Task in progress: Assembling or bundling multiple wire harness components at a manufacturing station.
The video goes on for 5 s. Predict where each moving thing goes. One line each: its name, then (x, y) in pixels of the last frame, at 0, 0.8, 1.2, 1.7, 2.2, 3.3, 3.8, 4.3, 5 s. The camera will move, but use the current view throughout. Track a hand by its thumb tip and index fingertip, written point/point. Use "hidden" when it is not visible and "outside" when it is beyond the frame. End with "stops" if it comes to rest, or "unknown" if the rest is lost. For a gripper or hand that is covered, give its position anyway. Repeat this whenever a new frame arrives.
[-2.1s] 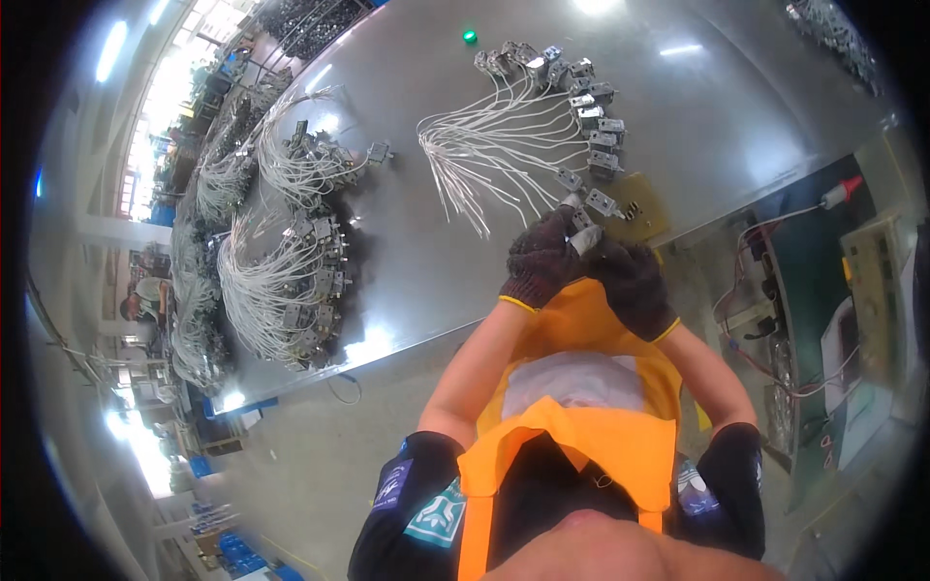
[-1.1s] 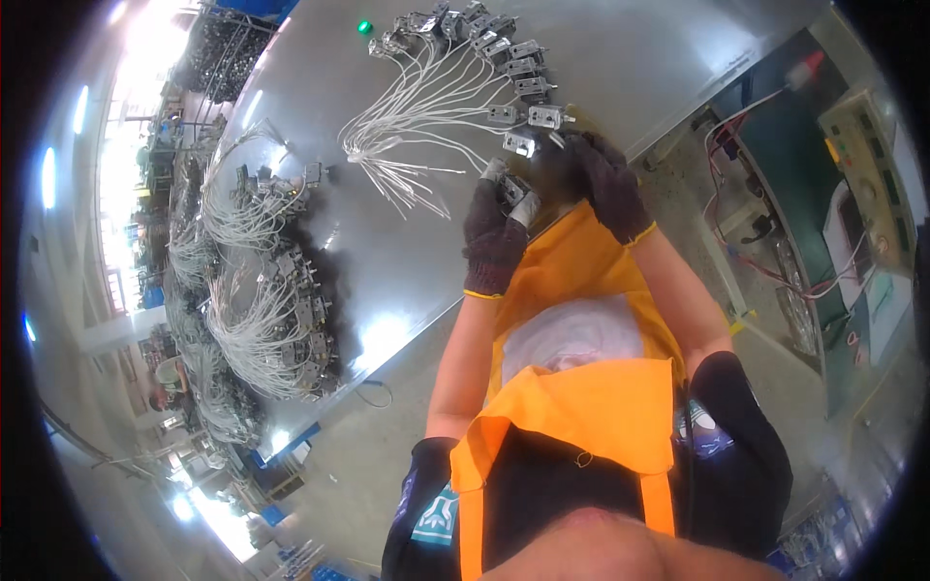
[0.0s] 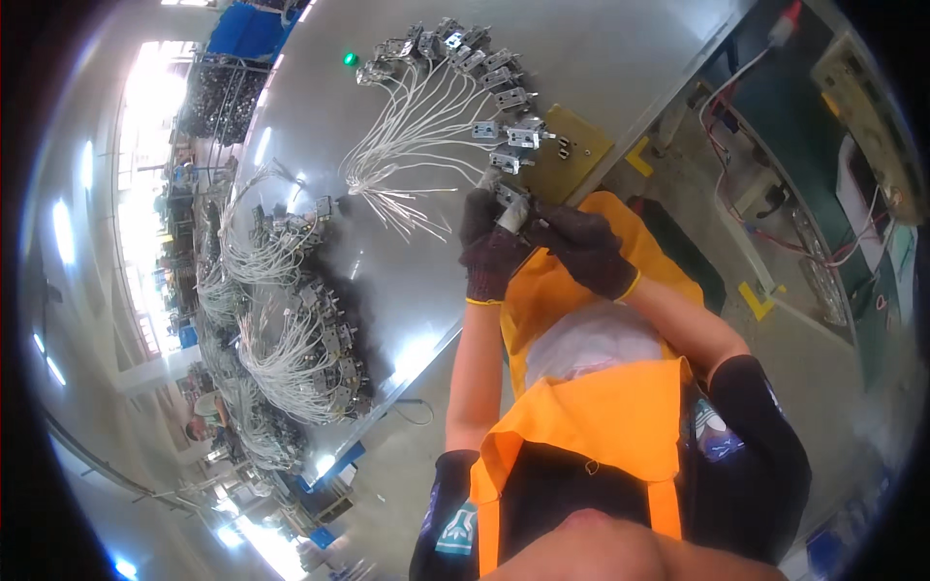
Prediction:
fanned bundle of white wires with metal parts: (443, 119) (453, 117) (463, 113) (456, 103) (458, 92) (449, 115) (430, 119) (420, 73) (378, 138)
left hand: (524, 204)/(506, 176) (536, 186)/(517, 170) (544, 187)/(522, 172) (534, 208)/(503, 176) (558, 176)/(517, 155) (530, 204)/(509, 183) (350, 229)/(335, 215) (338, 33)/(353, 30) (305, 116)/(286, 84)
right hand: (541, 232)/(532, 210) (553, 221)/(545, 210) (568, 207)/(547, 204) (561, 172)/(551, 175) (601, 193)/(588, 176) (580, 209)/(575, 212) (762, 147)/(764, 119) (779, 139)/(797, 122) (318, 122)/(304, 20)

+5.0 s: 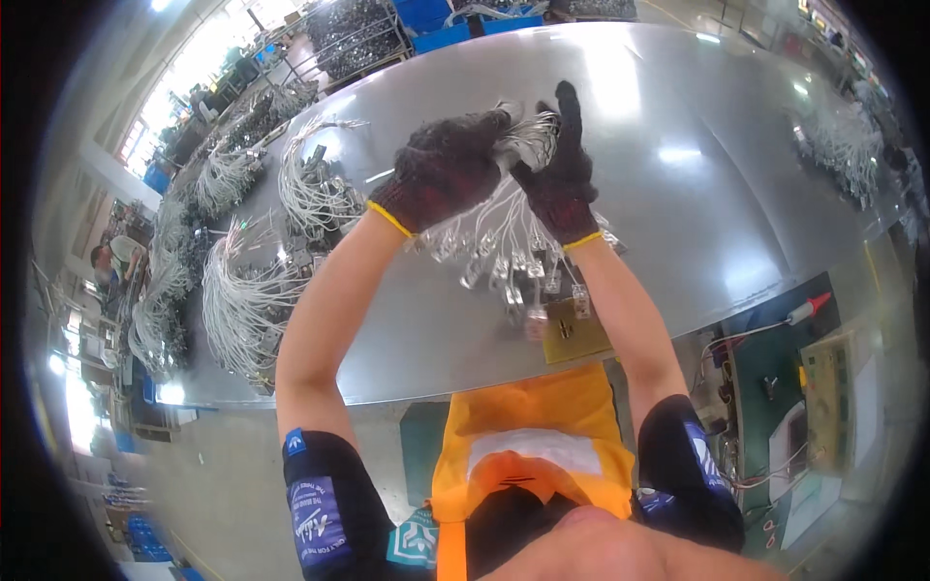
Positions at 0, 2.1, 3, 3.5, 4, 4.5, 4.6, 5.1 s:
tied bundle of white wires with metal parts: (320, 200) (320, 200) (338, 204) (395, 255) (365, 243) (404, 276) (418, 288) (461, 283)
left hand: (502, 153)/(514, 117) (484, 276)/(489, 261) (366, 190)/(362, 166) (404, 219)/(401, 187) (342, 247)/(302, 235) (448, 267)/(359, 225) (440, 275)/(368, 218) (434, 330)/(431, 289)
right hand: (495, 161)/(566, 89) (626, 229)/(627, 218) (566, 234)/(566, 219) (434, 187)/(413, 188) (397, 158)/(383, 165) (406, 181)/(393, 178) (409, 215)/(403, 200) (475, 168)/(460, 177)

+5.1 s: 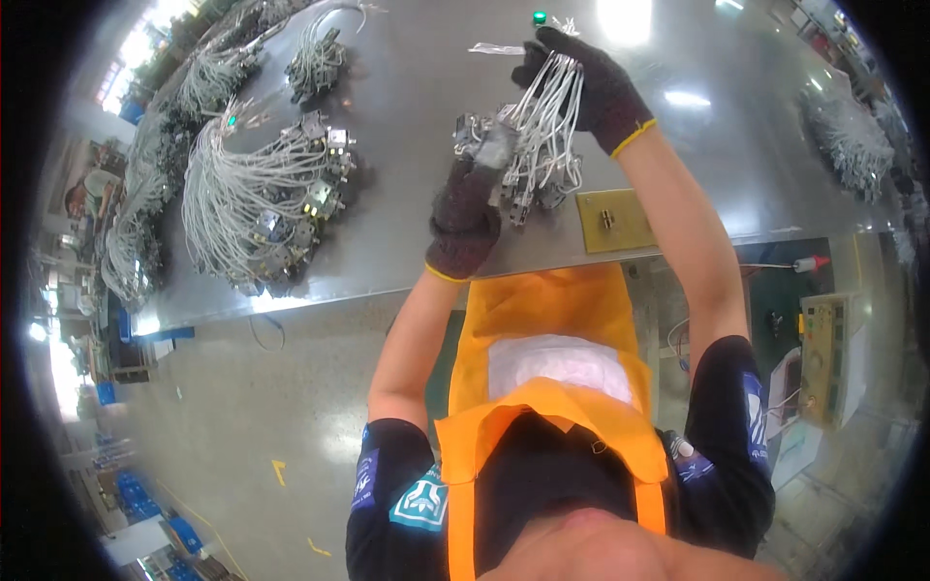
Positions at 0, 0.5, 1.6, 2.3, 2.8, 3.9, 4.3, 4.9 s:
tied bundle of white wires with metal parts: (535, 142) (551, 142) (517, 141) (507, 162) (487, 191) (539, 145) (539, 145) (495, 150)
left hand: (479, 201)/(494, 147) (501, 165)/(501, 119) (576, 200)/(586, 188) (597, 166)/(593, 144) (593, 219)/(589, 190) (661, 214)/(667, 192) (631, 224)/(658, 203) (564, 242)/(581, 227)
right hand: (555, 38)/(535, 44) (541, 55)/(524, 57) (589, 82)/(604, 50) (700, 144)/(692, 128) (623, 137)/(618, 127) (791, 331)/(796, 326) (765, 224)/(767, 210) (555, 100)/(552, 95)

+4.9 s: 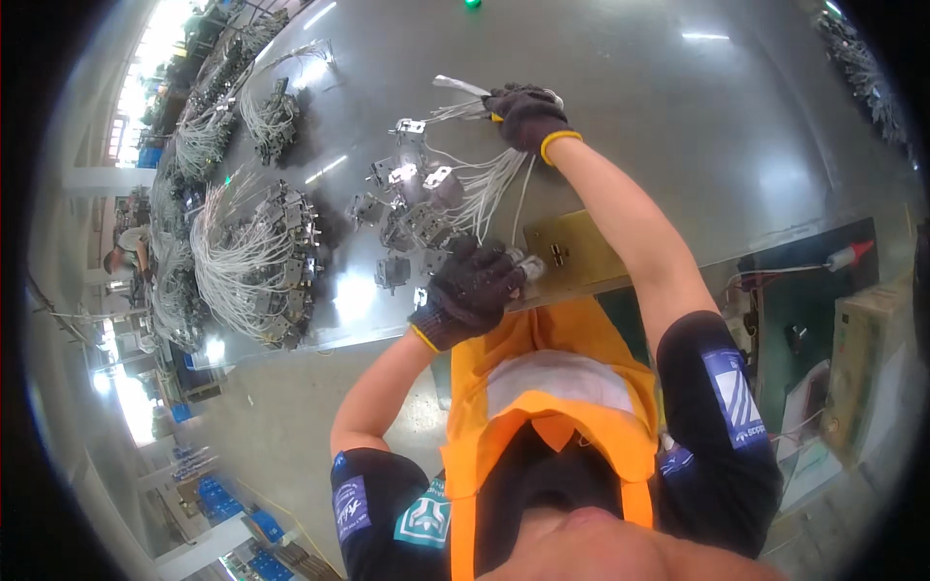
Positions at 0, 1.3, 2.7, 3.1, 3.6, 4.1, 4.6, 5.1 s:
tied bundle of white wires with metal parts: (448, 182) (462, 196) (449, 187) (448, 189) (463, 190) (458, 184) (459, 182) (455, 176)
small yellow-handled screwdriver: hidden (597, 269) (605, 296) (612, 257) hidden hidden hidden (609, 253)
left hand: (510, 290)/(527, 270) (587, 263)/(558, 213) (552, 273)/(544, 233) (527, 259)/(536, 221) (579, 258)/(555, 213) (595, 251)/(583, 226) (598, 255)/(587, 225) (477, 279)/(486, 253)
right hand: (500, 107)/(499, 98) (602, 287)/(598, 254) (578, 303)/(574, 267) (595, 277)/(595, 236) (626, 248)/(620, 222) (594, 276)/(595, 262) (595, 272)/(601, 264) (563, 265)/(568, 230)

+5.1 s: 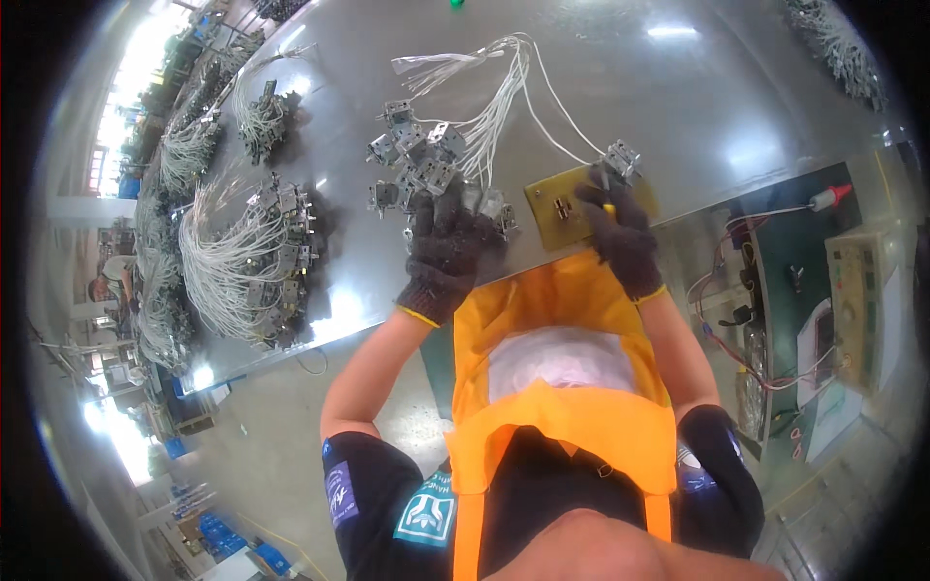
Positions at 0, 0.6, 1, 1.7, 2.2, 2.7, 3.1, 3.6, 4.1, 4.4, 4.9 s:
tied bundle of white wires with metal parts: (450, 145) (432, 134) (437, 135) (447, 145) stops
small yellow-handled screwdriver: (607, 203) (478, 164) (495, 164) (589, 170) (585, 178) hidden hidden hidden (598, 192) (583, 180) (584, 221)
left hand: (480, 241)/(487, 214) (415, 191)/(432, 164) (418, 202)/(402, 166) (546, 235)/(537, 183) (560, 219)/(551, 177) (588, 216)/(572, 177) (593, 213)/(583, 183) (597, 208)/(580, 166) (581, 207)/(559, 167) (519, 260)/(561, 205) (557, 335)/(588, 280)
right hand: (565, 218)/(565, 187) (468, 169)/(450, 152) (489, 173)/(471, 161) (578, 180)/(570, 155) (593, 189)/(581, 167) (598, 222)/(593, 204) (600, 223)/(604, 219) (597, 210)/(600, 207) (604, 201)/(599, 181) (575, 160)/(550, 131) (548, 251)/(533, 213)

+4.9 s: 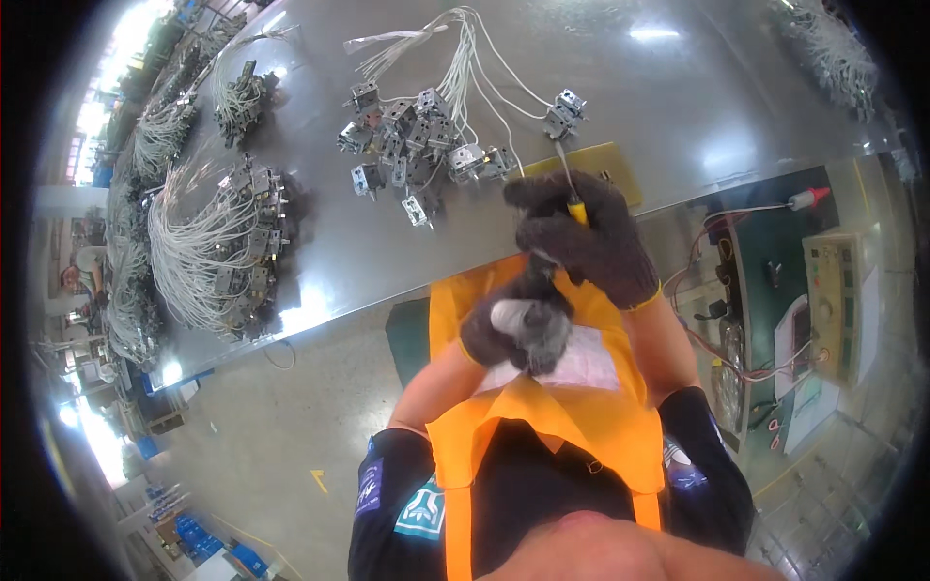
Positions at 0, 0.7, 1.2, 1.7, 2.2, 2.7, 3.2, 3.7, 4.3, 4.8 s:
small yellow-handled screwdriver: (574, 203) (586, 183) (521, 181) (526, 230) (525, 215) (545, 156) (543, 156) (532, 185) (509, 203) (501, 165)
left hand: (545, 319)/(575, 265) (444, 250)/(481, 205) (537, 269)/(527, 223) (538, 308)/(544, 286) (544, 299)/(546, 275) (449, 201)/(497, 217) (456, 170)/(440, 146) (497, 219)/(495, 173) (480, 193)/(490, 170) (437, 204)/(453, 169)
right hand: (537, 232)/(522, 193) (545, 183)/(544, 163) (494, 193)/(483, 182) (494, 250)/(497, 224) (490, 233)/(492, 216) (515, 149)/(524, 122) (513, 166)/(522, 158) (504, 187)/(508, 184) (485, 206)/(487, 195) (482, 171)/(464, 170)

